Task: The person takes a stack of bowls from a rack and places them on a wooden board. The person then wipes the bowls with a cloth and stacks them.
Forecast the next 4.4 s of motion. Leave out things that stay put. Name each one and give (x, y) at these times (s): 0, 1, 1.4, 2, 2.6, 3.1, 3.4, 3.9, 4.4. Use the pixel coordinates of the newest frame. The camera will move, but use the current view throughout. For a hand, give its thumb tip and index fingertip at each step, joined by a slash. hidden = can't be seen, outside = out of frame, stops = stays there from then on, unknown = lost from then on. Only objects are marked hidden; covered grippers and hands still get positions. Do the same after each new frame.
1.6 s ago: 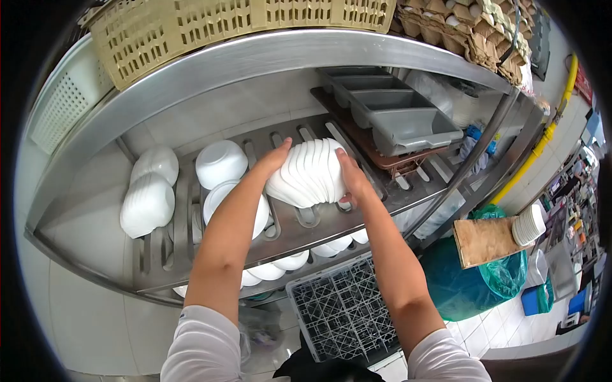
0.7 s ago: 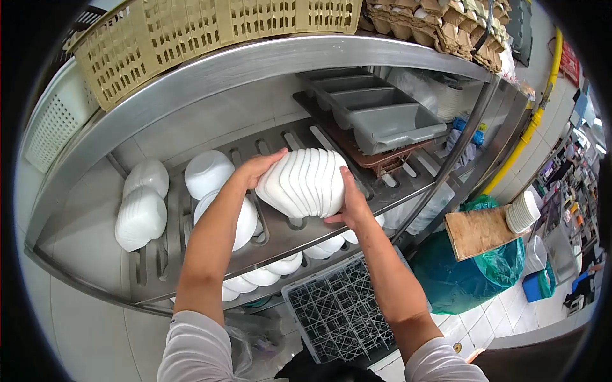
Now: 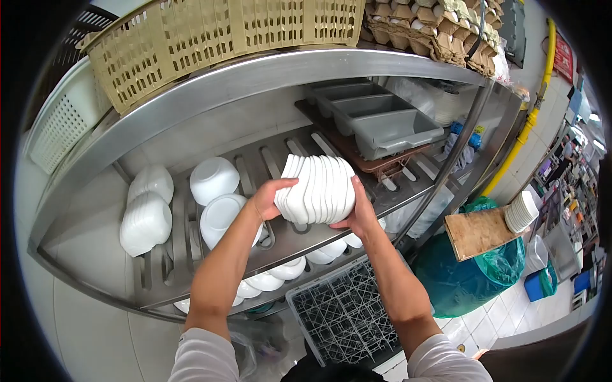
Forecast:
stack of white square bowls: (316, 189) (391, 286) (449, 360) outside (488, 366) (514, 310) (516, 274) (487, 225) (488, 222)
left hand: (296, 180)/(310, 179) (420, 326)/(396, 288) outside/(449, 356) outside (484, 369)/(479, 359) (502, 312)/(495, 309) (499, 284)/(493, 280) (483, 230)/(474, 229) (488, 222)/(479, 220)
right hand: (357, 176)/(339, 184) (411, 285)/(385, 266) (445, 348)/(427, 335) outside/(465, 373) (490, 359)/(483, 351) (525, 308)/(510, 304) (525, 263)/(514, 260) (492, 221)/(479, 227) (487, 223)/(479, 233)

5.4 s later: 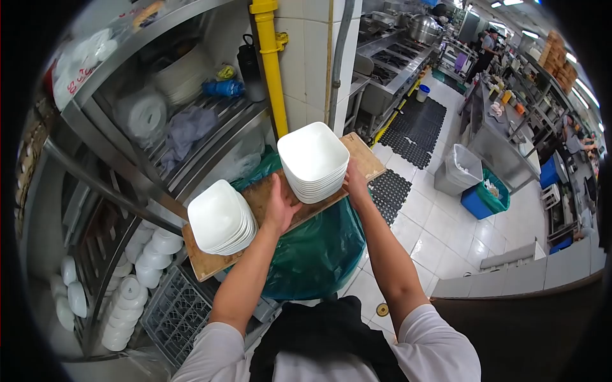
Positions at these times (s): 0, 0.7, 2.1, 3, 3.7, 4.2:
grey cloth: (188, 132) (188, 132) (170, 350) (218, 311) (233, 330) (225, 337)
left hand: (276, 176)/(287, 178) (293, 167)/(276, 148) (103, 363)/(91, 343) (189, 328)/(184, 323) (204, 341)/(203, 327) (187, 365)/(180, 339)
right hand: (352, 158)/(341, 155) (371, 165)/(358, 159) (206, 350)/(183, 329) (214, 309)/(221, 311) (247, 306)/(248, 309) (224, 314)/(223, 319)

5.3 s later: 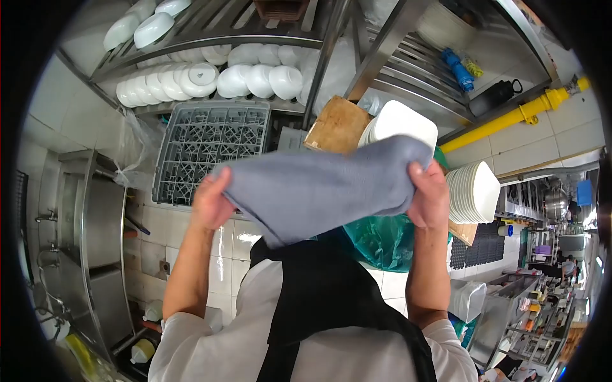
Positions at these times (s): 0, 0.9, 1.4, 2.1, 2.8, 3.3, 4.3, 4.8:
grey cloth: (320, 191) (335, 136) (392, 239) (406, 140) (413, 149) (408, 180) (406, 236) (428, 225)
white square bowl: hidden hidden (452, 138) (452, 138) (452, 138) (452, 138) (446, 163) (480, 176)
left hand: (224, 170)/(242, 162) (113, 62)/(137, 43) (355, 202)/(358, 194) (392, 163)/(383, 114) (388, 162)/(378, 111) (384, 159)/(393, 141) (399, 160)/(398, 150) (421, 181)/(429, 175)
right hand: (412, 164)/(399, 145) (471, 185)/(463, 162) (382, 254)/(381, 233) (407, 133)/(417, 113) (421, 139)/(425, 121) (421, 182)/(408, 163) (415, 243)/(402, 228) (407, 235)/(415, 209)

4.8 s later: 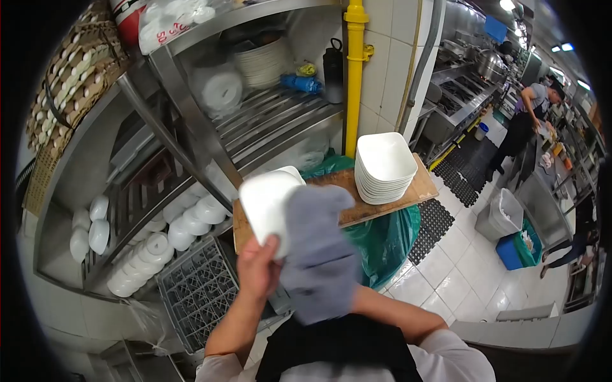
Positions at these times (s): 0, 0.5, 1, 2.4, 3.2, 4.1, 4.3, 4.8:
grey cloth: (318, 254) (338, 267) (390, 286) (321, 224) (268, 213) (276, 235) (321, 274) (362, 271)
white square bowl: (270, 210) (285, 251) (341, 212) (338, 199) stops
left hand: (272, 238)/(279, 225) (279, 289)/(287, 276) (342, 242)/(344, 234) (262, 212)/(243, 196) (278, 227)/(263, 206) (267, 224)/(265, 209) (261, 227)/(265, 217) (261, 230)/(269, 217)
right hand: (306, 276)/(294, 255) (319, 253)/(314, 243) (392, 278)/(385, 276) (319, 218)/(317, 213) (257, 219)/(251, 206) (277, 226)/(267, 213) (328, 260)/(314, 251) (378, 265)/(361, 258)

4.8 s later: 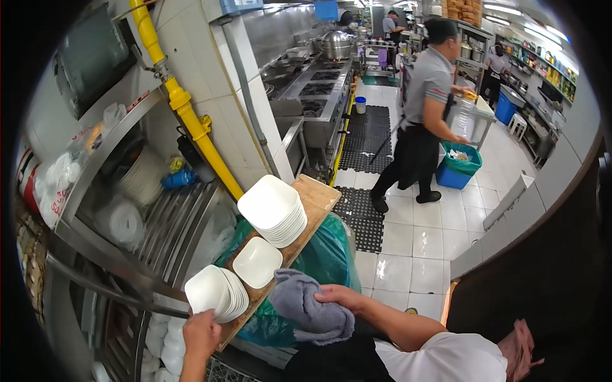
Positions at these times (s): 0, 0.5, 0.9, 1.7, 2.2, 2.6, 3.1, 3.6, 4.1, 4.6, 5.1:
grey cloth: (310, 307) (296, 303) (216, 338) (294, 361) (328, 310) (330, 303) (282, 314) (198, 287) (186, 292) (204, 312) (261, 315)
white square bowl: (208, 291) (206, 290) (200, 309) (204, 333) (254, 263) stops
left hand: (214, 326)/(211, 312) (216, 313)/(215, 302) (225, 343)/(212, 324) (225, 363)/(224, 352) (277, 275)/(274, 272) (275, 278)/(271, 267) (233, 315)/(205, 306) (230, 314)/(186, 313) (229, 313)/(188, 312) (226, 315)/(198, 308) (216, 324)/(198, 314)
right hand: (317, 294)/(302, 297) (305, 287)/(291, 285) (252, 371)/(222, 341) (265, 338)/(266, 342) (328, 286)/(320, 298) (338, 279)/(324, 289) (299, 316)/(280, 303) (212, 321)/(201, 293) (187, 298)/(184, 284) (209, 324)/(197, 312) (265, 304)/(249, 301)

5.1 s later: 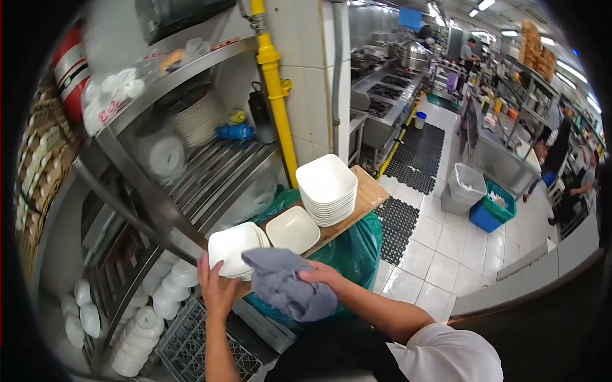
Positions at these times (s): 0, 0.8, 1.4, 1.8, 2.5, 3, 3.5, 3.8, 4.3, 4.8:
grey cloth: (290, 283) (318, 299) (313, 297) (310, 277) (239, 313) (294, 337) (357, 297) (355, 296) (304, 283) (224, 245)
white square bowl: (234, 247) (234, 247) (236, 248) (226, 251) (221, 337) (246, 275) (296, 233) (291, 230) (282, 231) (282, 231)
left hand: (232, 280)/(219, 264) (236, 281)/(235, 273) (248, 279)/(249, 269) (241, 274)/(240, 266) (246, 356)/(245, 346) (261, 303)/(264, 295) (308, 260)/(309, 251) (301, 255)/(301, 243) (264, 278)/(235, 262) (253, 276)/(209, 261)
right hand: (300, 272)/(281, 266) (332, 289)/(314, 286) (327, 284)/(310, 282) (326, 269)/(313, 258) (205, 293)/(204, 295) (279, 317)/(277, 323) (365, 282)/(356, 289) (369, 285)/(356, 286) (323, 287)/(302, 269) (234, 273)/(226, 239)

